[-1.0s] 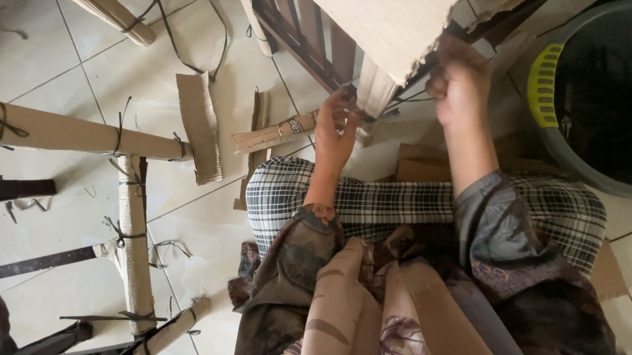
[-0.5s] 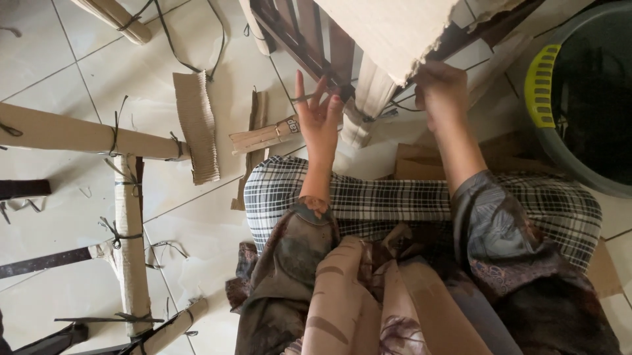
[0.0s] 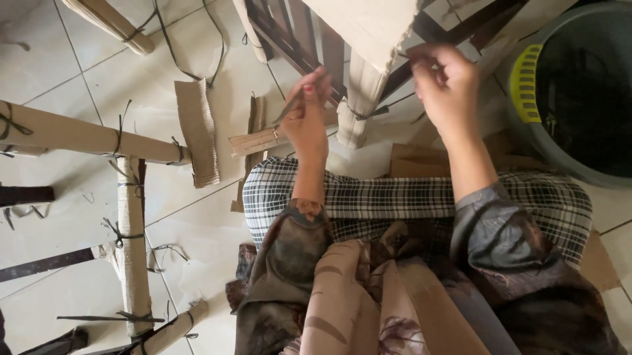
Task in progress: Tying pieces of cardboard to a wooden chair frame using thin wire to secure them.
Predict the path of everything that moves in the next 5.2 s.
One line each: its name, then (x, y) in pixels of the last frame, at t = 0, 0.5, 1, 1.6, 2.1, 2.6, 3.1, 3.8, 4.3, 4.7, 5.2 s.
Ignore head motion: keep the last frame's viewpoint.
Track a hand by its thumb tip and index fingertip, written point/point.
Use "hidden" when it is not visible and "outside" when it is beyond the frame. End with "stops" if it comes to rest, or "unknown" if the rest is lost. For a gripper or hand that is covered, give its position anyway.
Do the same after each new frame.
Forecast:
thin black tying wire: (363, 93) (403, 85) (407, 89) (394, 84) (374, 80) (377, 87) (374, 66) (387, 78) (388, 77) (388, 87) (389, 80)
left hand: (312, 86)/(318, 76) (405, 84)/(393, 70) (400, 93)/(402, 95) (379, 75)/(365, 49) (351, 82)/(362, 82) (337, 54)/(360, 58) (342, 66)/(342, 63) (375, 74)/(358, 66) (381, 67)/(379, 69) (393, 75)/(394, 79) (382, 71)/(373, 67)
right hand: (416, 61)/(408, 56) (411, 108)/(402, 105) (390, 96)/(402, 79) (400, 79)/(397, 93) (400, 85)/(397, 81) (399, 95)/(398, 116) (410, 64)/(420, 85) (403, 66)/(404, 79) (416, 84)/(417, 104) (381, 87)/(383, 64) (396, 75)/(395, 78)

